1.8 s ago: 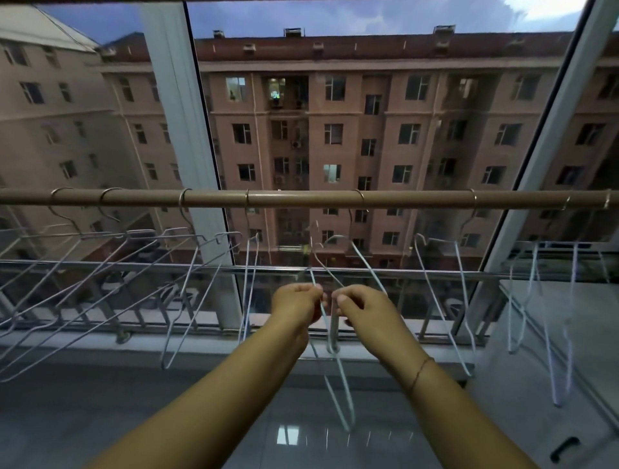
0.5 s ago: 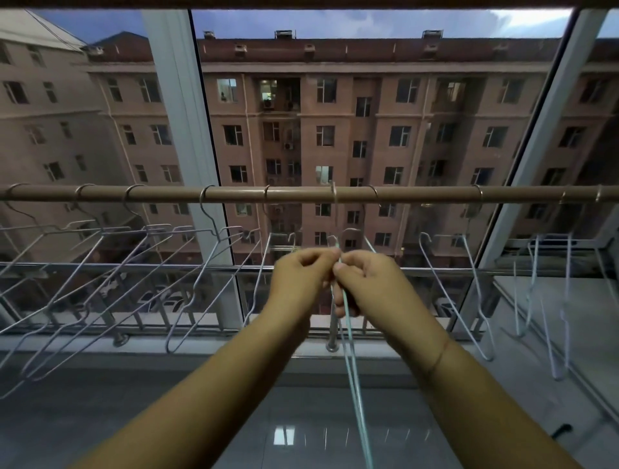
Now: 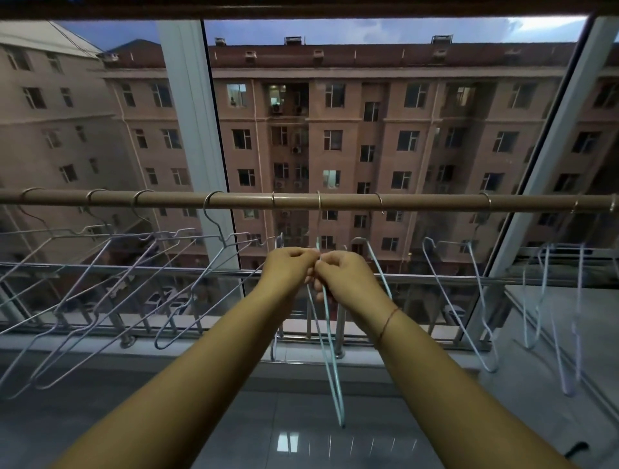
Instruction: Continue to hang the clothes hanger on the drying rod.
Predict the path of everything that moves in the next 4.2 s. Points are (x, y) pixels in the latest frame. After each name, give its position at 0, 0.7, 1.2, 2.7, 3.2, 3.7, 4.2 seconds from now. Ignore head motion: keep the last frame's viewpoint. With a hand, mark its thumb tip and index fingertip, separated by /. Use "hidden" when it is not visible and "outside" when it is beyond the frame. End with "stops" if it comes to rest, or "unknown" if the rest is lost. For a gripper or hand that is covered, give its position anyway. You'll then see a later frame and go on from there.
mint green wire hanger: (327, 329) (311, 302) stops
pale blue-white wire hanger: (375, 266) (383, 299) (380, 296) (349, 297) (344, 297) stops
light blue wire hanger: (534, 295) (534, 295) (534, 295) (534, 295) (534, 295) (534, 295) (527, 274)
left hand: (317, 250)/(326, 257) (380, 264)/(389, 263) (380, 287)/(393, 287) (363, 261)/(368, 268) (427, 264)/(412, 234) (580, 267)/(559, 241) (576, 265)/(577, 275)
right hand: (318, 263)/(307, 271) (380, 291)/(375, 297) (405, 281)/(401, 283) (365, 277)/(349, 282) (457, 273)/(450, 259) (576, 294)/(570, 276) (592, 302)/(591, 296)

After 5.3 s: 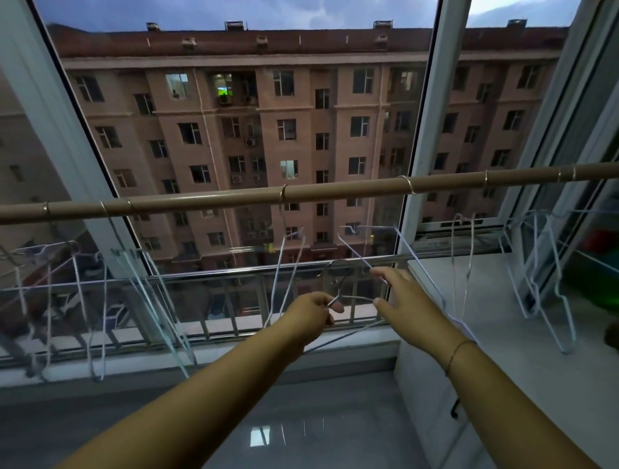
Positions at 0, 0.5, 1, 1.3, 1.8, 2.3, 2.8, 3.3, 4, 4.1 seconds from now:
light blue wire hanger: (343, 314) (358, 322) (359, 279) (335, 288) (319, 279) stops
lavender wire hanger: (406, 271) (406, 271) (406, 271) (406, 271) (406, 271) (402, 279) (400, 314) (416, 351) (417, 311) (418, 303)
left hand: (324, 308)/(343, 311) (341, 290)/(337, 289) (354, 230)/(368, 244) (333, 246)/(347, 259) (378, 235)/(385, 220) (394, 222)/(401, 225) (393, 310)/(405, 313) (387, 314)/(386, 309) (427, 245)/(434, 254) (422, 232)/(429, 241)
right hand: (374, 295)/(369, 268) (382, 308)/(374, 320) (366, 248)/(349, 240) (341, 266)/(327, 259) (424, 257)/(427, 241) (411, 243)/(400, 243) (426, 301)/(416, 276) (441, 324)/(429, 332) (435, 293)/(418, 289) (429, 277)/(415, 273)

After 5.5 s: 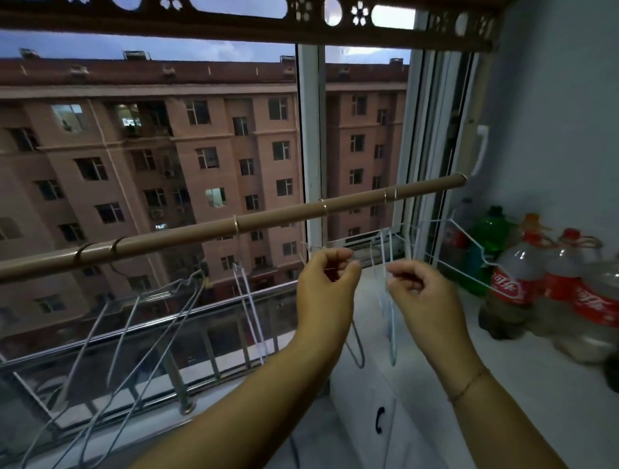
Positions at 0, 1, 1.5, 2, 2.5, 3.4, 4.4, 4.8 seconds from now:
pale periwinkle wire hanger: (379, 271) (387, 274) (388, 270) (374, 285) (404, 345) (438, 282) (426, 260) (426, 260)
left hand: (353, 259)/(355, 248) (376, 237)/(381, 241) (370, 233)/(373, 237) (368, 282)/(372, 285) (366, 328)/(382, 329) (393, 233)/(401, 243) (376, 250)/(358, 247) (402, 233)/(396, 229)
right hand: (388, 275)/(385, 264) (406, 277)/(398, 257) (383, 260)/(380, 262) (385, 279)/(380, 286) (411, 337)/(413, 347) (403, 260)/(385, 246) (415, 257)/(410, 247) (415, 268)/(409, 272)

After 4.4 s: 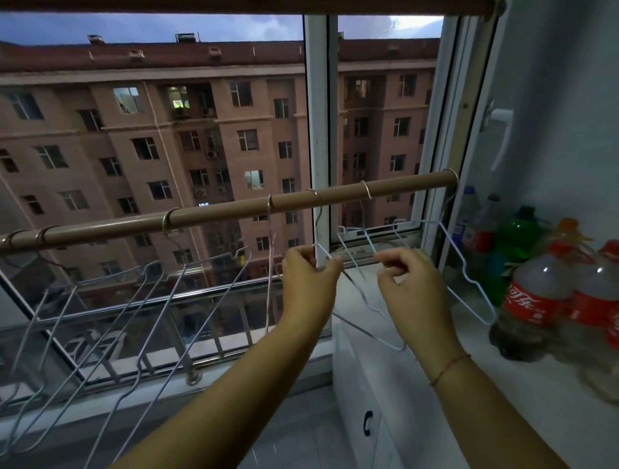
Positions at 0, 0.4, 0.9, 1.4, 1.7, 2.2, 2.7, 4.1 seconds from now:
turquoise wire hanger: (372, 256) (385, 293) (392, 276) (375, 306) (380, 308) (425, 368) (457, 342) (404, 292)
left hand: (338, 254)/(321, 248) (369, 237)/(367, 231) (380, 239)/(386, 242) (373, 264)/(378, 266) (361, 300)/(369, 300) (383, 330)/(396, 336) (433, 293)/(444, 301) (391, 246)/(379, 247)
right hand: (380, 267)/(374, 254) (385, 278)/(379, 281) (390, 264)/(381, 272) (397, 271)/(387, 275) (399, 295)/(392, 272) (444, 342)/(431, 348) (446, 315)/(426, 307) (414, 268)/(406, 255)

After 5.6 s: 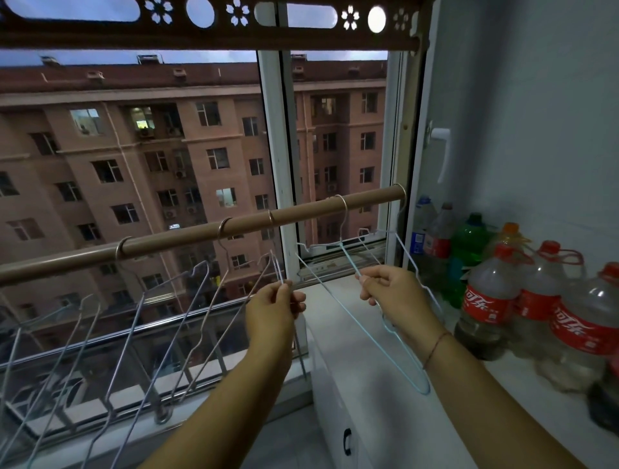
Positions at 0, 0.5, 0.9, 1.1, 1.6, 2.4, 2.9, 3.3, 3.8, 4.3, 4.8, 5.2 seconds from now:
light blue wire hanger: (44, 372) (44, 372) (44, 372) (44, 372) (44, 372) (44, 372) (44, 372) (44, 372) (67, 388) (78, 383) outside outside
lavender wire hanger: (150, 363) (150, 363) (150, 363) (150, 363) (150, 363) (150, 363) (33, 434) outside (12, 433) (56, 416) hidden hidden
pale periwinkle wire hanger: (287, 305) (315, 308) (310, 311) (308, 314) (309, 319) (276, 317) (276, 317) (276, 317) (276, 317) (276, 317) (276, 317) hidden
turquoise wire hanger: (366, 309) (377, 303) (375, 304) (374, 307) (369, 310) (358, 311) (358, 311) (358, 311) (358, 311) (358, 311) (358, 311) hidden
left hand: (284, 285)/(294, 282) (311, 276)/(323, 275) (301, 279)/(311, 277) (301, 280)/(310, 278) (302, 283)/(311, 283) (150, 326)/(164, 320) (79, 377)/(94, 371) outside (51, 347)/(46, 317) (77, 338)/(77, 312) (3, 359)/outside outside
right hand: (363, 274)/(356, 270) (369, 270)/(363, 266) (372, 270)/(365, 268) (370, 271)/(363, 270) (367, 276)/(357, 277) (203, 318)/(199, 296) (102, 361)/(105, 369) (86, 360)/(77, 383) (134, 341)/(122, 350) (146, 334)/(139, 343) (125, 332)/(131, 313) outside

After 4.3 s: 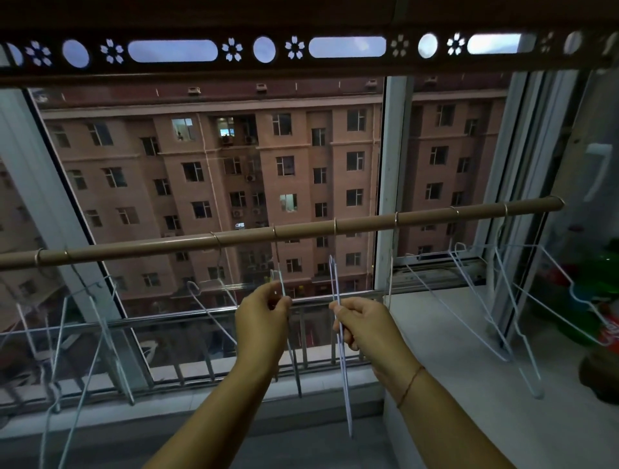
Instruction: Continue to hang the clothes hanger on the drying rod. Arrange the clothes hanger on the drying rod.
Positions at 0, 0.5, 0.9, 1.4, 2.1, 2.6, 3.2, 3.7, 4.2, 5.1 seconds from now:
mint green wire hanger: (70, 372) (70, 372) (70, 372) (70, 372) (102, 368) (119, 367) (122, 365) (108, 359) stops
pale blue-white wire hanger: (114, 343) (114, 343) (114, 343) (114, 343) (139, 338) (178, 333) (174, 336) (167, 336) stops
light blue wire hanger: (288, 329) (187, 339) (187, 339) (187, 339) (187, 339) (187, 339) (187, 339) (187, 339) hidden hidden
lavender wire hanger: (341, 338) outside outside outside outside outside outside outside hidden hidden
left hand: (284, 295)/(280, 275) (255, 298)/(248, 283) (92, 317)/(91, 301) outside/(0, 326) (85, 326)/(86, 331) (102, 326)/(99, 328) (92, 329)/(98, 326) outside outside outside
right hand: (335, 301)/(327, 307) (339, 293)/(336, 280) (149, 338)/(141, 329) (74, 353)/(83, 346) (112, 321)/(107, 329) (156, 319)/(153, 323) (158, 326)/(156, 321) (11, 341)/(3, 329) outside outside

